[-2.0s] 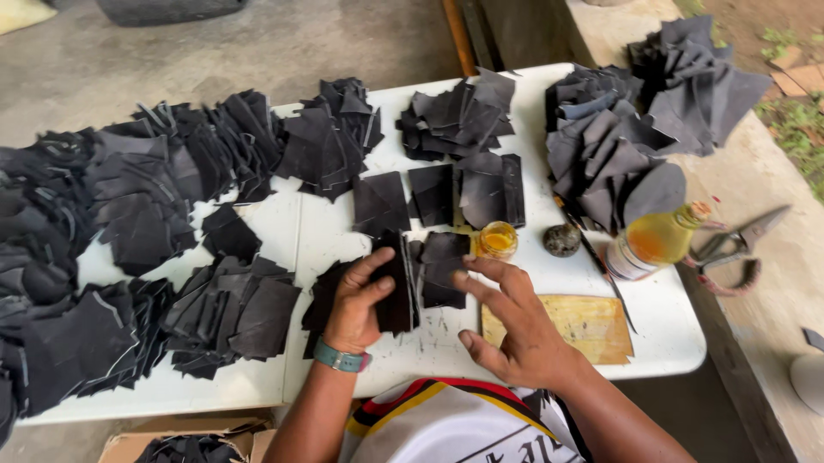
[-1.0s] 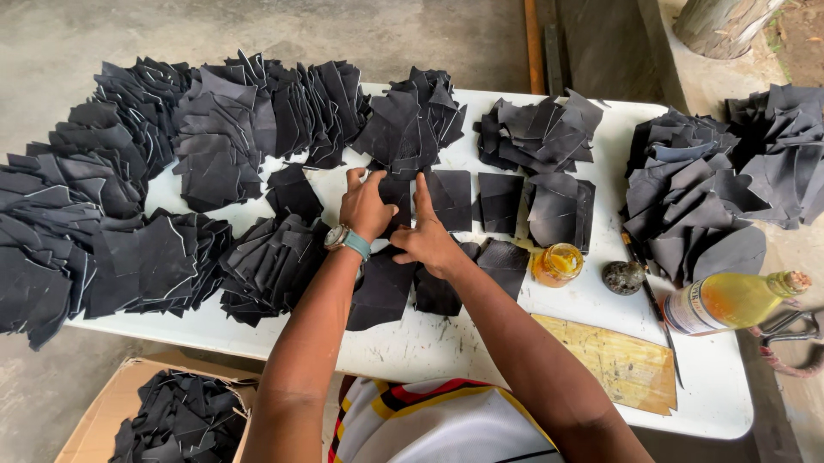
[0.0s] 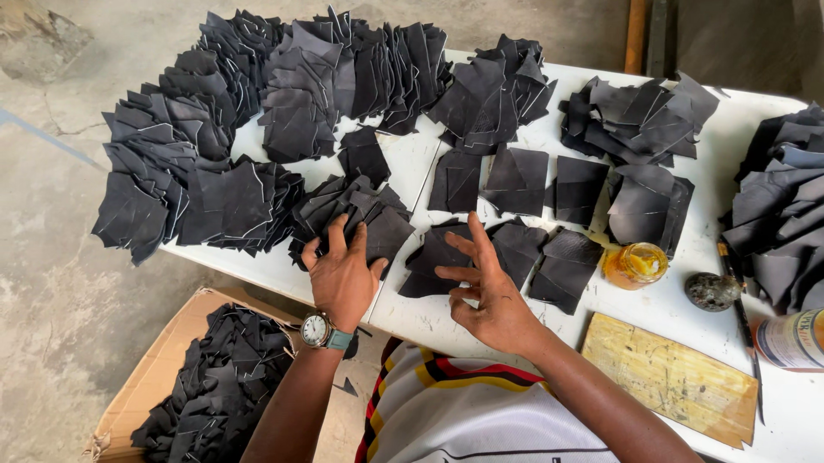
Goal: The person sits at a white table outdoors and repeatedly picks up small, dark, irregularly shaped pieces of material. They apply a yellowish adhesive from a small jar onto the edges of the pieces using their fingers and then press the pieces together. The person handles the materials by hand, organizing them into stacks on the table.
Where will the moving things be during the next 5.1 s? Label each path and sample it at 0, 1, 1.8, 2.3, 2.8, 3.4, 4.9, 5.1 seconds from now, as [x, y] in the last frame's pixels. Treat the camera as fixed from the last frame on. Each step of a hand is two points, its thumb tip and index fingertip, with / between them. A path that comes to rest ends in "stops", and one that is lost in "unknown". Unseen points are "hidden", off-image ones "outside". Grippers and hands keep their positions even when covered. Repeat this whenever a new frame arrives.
small stack of black leather pieces: [382, 234] [489, 245] [512, 249] [523, 259] [566, 315] [554, 348] [566, 303] [562, 297]
left hand: [384, 263]/[360, 227] [463, 244]/[446, 234] [496, 241]/[479, 247] [508, 256]/[488, 261] [548, 320]/[568, 312] [534, 357]/[533, 356] [565, 291]/[583, 261] [561, 284]/[576, 255]
right hand: [460, 304]/[476, 213] [505, 270]/[553, 213] [543, 266]/[574, 221] [549, 276]/[590, 225] [583, 327]/[618, 267] [613, 286]/[630, 262] [638, 339]/[641, 288] [624, 358]/[621, 310]

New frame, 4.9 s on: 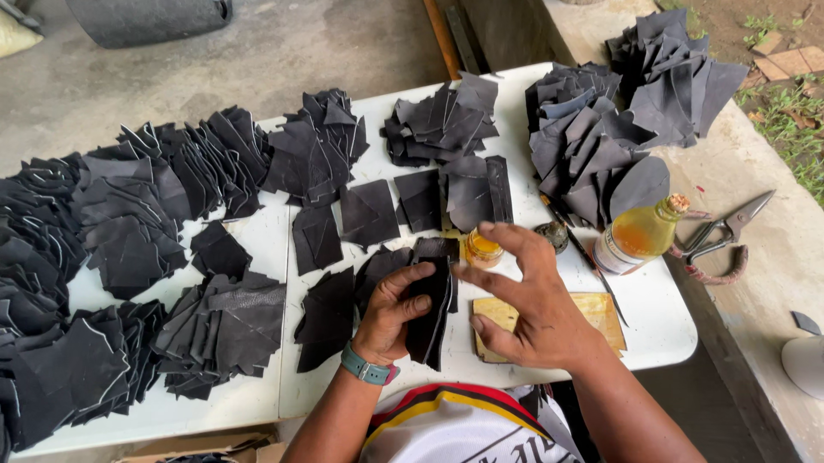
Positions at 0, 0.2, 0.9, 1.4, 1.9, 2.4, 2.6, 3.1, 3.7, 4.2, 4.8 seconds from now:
small stack of black leather pieces: [429, 313] [425, 308] [424, 318] [418, 320] [414, 307] [405, 305] [408, 300] [410, 300] [407, 294] [412, 295] [403, 280]
left hand: [426, 301]/[432, 268] [422, 296]/[427, 265] [422, 306]/[428, 275] [418, 305]/[421, 276] [413, 294]/[411, 275] [403, 320]/[406, 270] [408, 314]/[406, 265] [408, 313]/[409, 266] [404, 306]/[404, 261] [412, 306]/[408, 265] [408, 300]/[392, 244]
right hand: [477, 324]/[459, 280] [473, 345]/[450, 307] [461, 311]/[448, 258] [462, 326]/[448, 284] [484, 300]/[480, 262] [496, 260]/[488, 244] [488, 266]/[490, 242] [459, 339]/[434, 285] [451, 370]/[430, 331] [450, 370]/[436, 319] [437, 327]/[430, 284]

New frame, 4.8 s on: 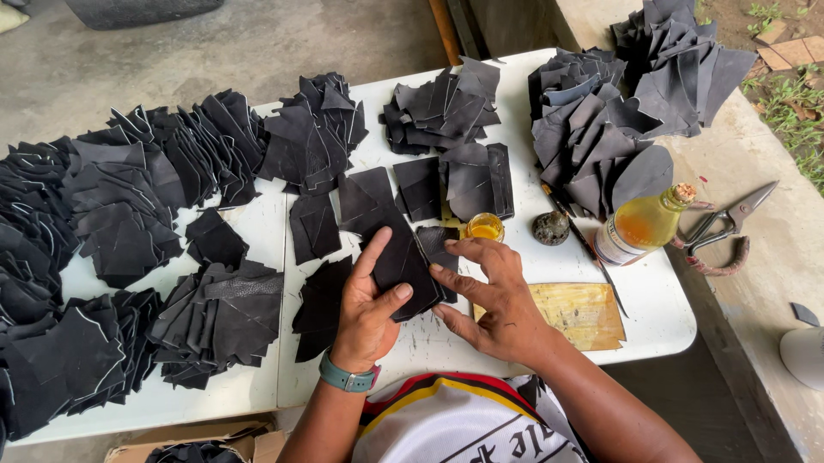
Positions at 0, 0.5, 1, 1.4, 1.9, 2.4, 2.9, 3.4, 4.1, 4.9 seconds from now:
small stack of black leather pieces: [403, 268] [399, 269] [403, 272] [406, 270] [400, 269] [412, 292] [415, 300] [412, 298] [413, 285] [405, 287]
left hand: [409, 288]/[392, 231] [405, 293]/[394, 245] [409, 298]/[400, 252] [412, 294]/[402, 248] [404, 288]/[390, 247] [408, 313]/[409, 265] [405, 324]/[412, 272] [408, 313]/[412, 265] [408, 307]/[407, 261] [398, 303]/[399, 261]
right hand: [438, 316]/[432, 272] [484, 258]/[486, 231] [473, 265]/[478, 235] [452, 338]/[431, 286] [461, 351]/[447, 302] [453, 324]/[436, 273] [463, 302]/[446, 250] [452, 325]/[429, 280] [455, 356]/[439, 318] [444, 353]/[426, 301]

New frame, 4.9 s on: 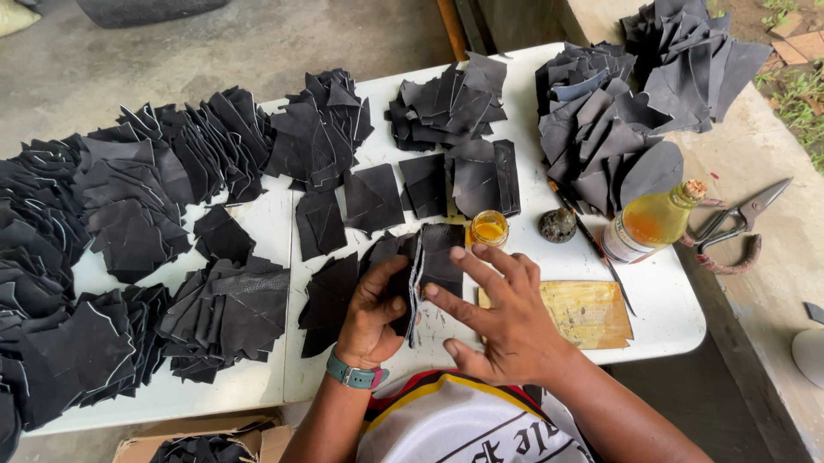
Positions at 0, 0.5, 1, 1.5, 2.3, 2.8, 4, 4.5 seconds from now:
small stack of black leather pieces: [409, 286] [408, 298] [367, 288] [272, 222] [272, 229] stops
stack of larger jagged black leather pieces: [254, 307] [254, 307] [254, 307] [254, 307] [254, 307] [254, 307] [260, 303] [389, 297]
left hand: [402, 301]/[403, 259] [402, 308]/[408, 270] [359, 295]/[362, 258] [275, 226]/[258, 202] [259, 329]/[216, 311] [260, 334]/[211, 312] [251, 321]/[233, 315] [366, 326]/[349, 319]
right hand: [448, 352]/[430, 300] [450, 323]/[434, 272] [465, 295]/[461, 240] [473, 304]/[476, 249] [481, 302]/[480, 260] [479, 301]/[480, 259] [479, 303]/[483, 260] [405, 308]/[436, 229]

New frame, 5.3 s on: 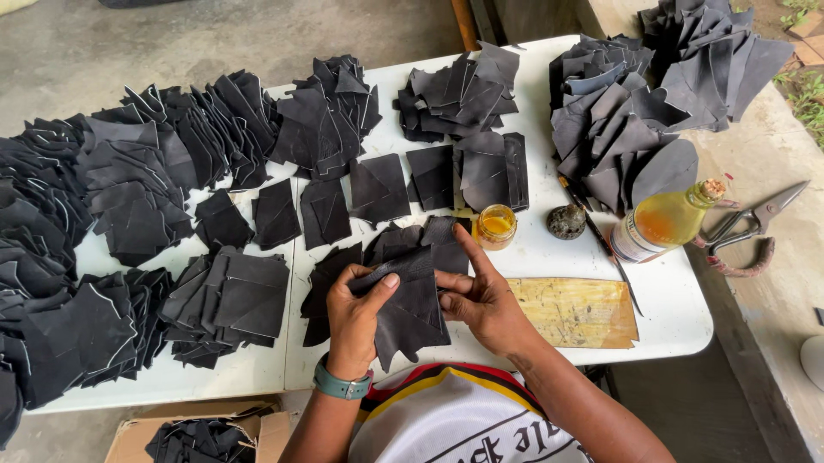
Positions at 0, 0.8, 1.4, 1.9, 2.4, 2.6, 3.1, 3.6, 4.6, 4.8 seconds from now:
stack of larger jagged black leather pieces: [406, 306] [400, 302] [431, 286] [458, 331] [417, 305] [415, 308] [417, 316] [408, 316] [420, 299] [428, 298]
left hand: [394, 277]/[384, 278] [381, 282]/[374, 284] [409, 324]/[427, 307] [441, 362]/[437, 357] [420, 291]/[413, 268] [419, 292]/[415, 266] [419, 297]/[418, 270] [411, 299]/[411, 267] [422, 281]/[422, 253] [431, 282]/[432, 255]
right hand: [444, 302]/[459, 230] [441, 307]/[455, 238] [474, 271]/[483, 214] [488, 254]/[506, 231] [519, 263]/[510, 225] [514, 278]/[508, 240] [469, 304]/[459, 251] [467, 296]/[458, 247] [524, 281]/[512, 247] [529, 323]/[504, 260]

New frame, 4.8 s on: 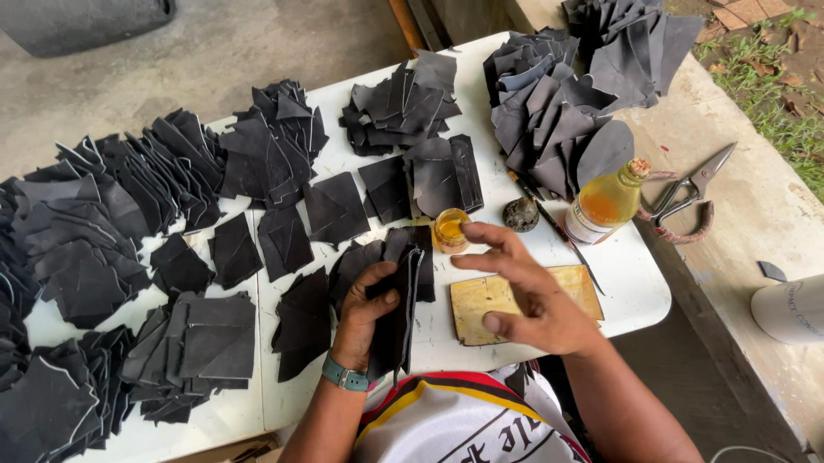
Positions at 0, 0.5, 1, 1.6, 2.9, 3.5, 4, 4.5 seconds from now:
stack of larger jagged black leather pieces: [394, 313] [393, 313] [390, 307] [392, 329] [389, 324] stops
right hand: [490, 326]/[458, 267] [457, 340]/[424, 288] [442, 360]/[407, 324] [444, 318]/[416, 283] [441, 330]/[408, 274] [440, 337]/[415, 302] [427, 317]/[406, 266] [431, 329]/[414, 286]

